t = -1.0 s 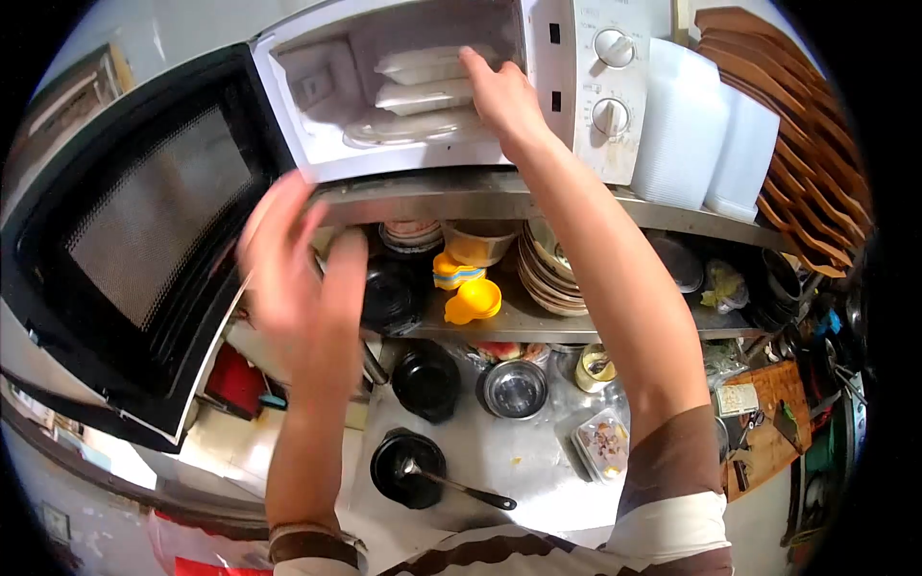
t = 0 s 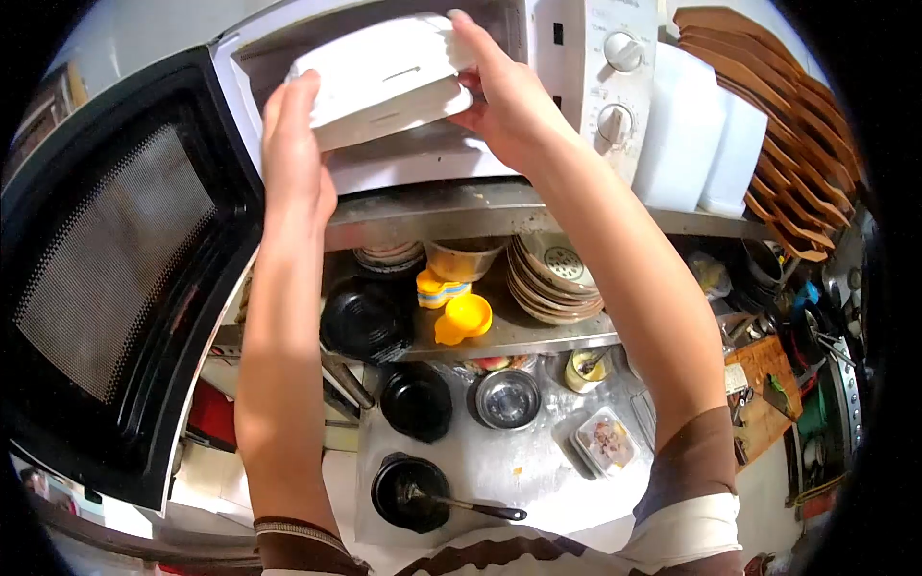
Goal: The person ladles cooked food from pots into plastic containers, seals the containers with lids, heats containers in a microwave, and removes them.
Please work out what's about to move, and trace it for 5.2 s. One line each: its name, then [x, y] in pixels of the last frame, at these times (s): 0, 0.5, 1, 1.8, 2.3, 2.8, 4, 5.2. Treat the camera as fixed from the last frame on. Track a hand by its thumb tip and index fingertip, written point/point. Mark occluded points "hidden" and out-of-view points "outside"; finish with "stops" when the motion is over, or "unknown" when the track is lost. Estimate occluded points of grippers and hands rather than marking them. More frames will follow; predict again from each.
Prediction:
stack of white takeout boxes: [383, 81] [598, 420] [626, 445] [626, 445] [629, 447] [628, 446] [626, 438] [613, 437]
microwave door with dark window: [112, 262] [112, 262] [112, 262] [95, 244] [389, 71] [560, 204] hidden hidden
left hand: [311, 73]/[314, 74] [543, 462]/[498, 397] [611, 425]/[610, 410] [51, 494]/[51, 446] [593, 123]/[519, 76] [644, 394]/[627, 367] [619, 417]/[606, 415] [600, 394]/[599, 404]
right hand: [467, 24]/[448, 62] [655, 454]/[649, 402] [644, 463]/[644, 453] [648, 464]/[643, 461] [647, 464]/[646, 461] [647, 464]/[641, 467] [649, 448]/[657, 442] [650, 457]/[640, 458]

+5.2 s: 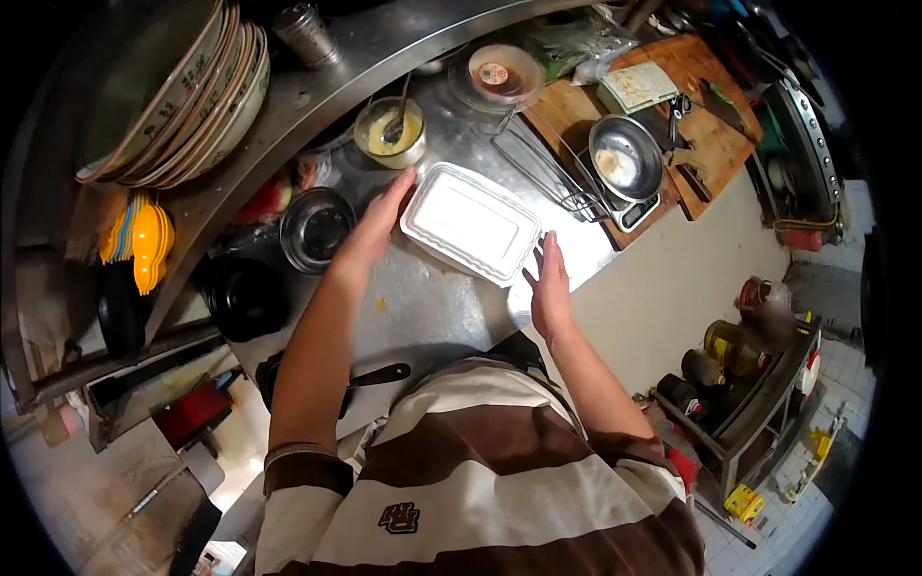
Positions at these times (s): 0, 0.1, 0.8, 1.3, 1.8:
stack of white takeout boxes: [471, 223] [469, 224] [478, 240] [341, 421] [218, 506]
left hand: [410, 175]/[427, 183] [414, 182]/[430, 192] [410, 232]/[438, 228] [275, 448]/[301, 416] [200, 523]/[207, 504]
right hand: [544, 240]/[536, 234] [534, 241]/[518, 236] [526, 243]/[514, 236] [380, 398]/[373, 384] [225, 495]/[226, 488]

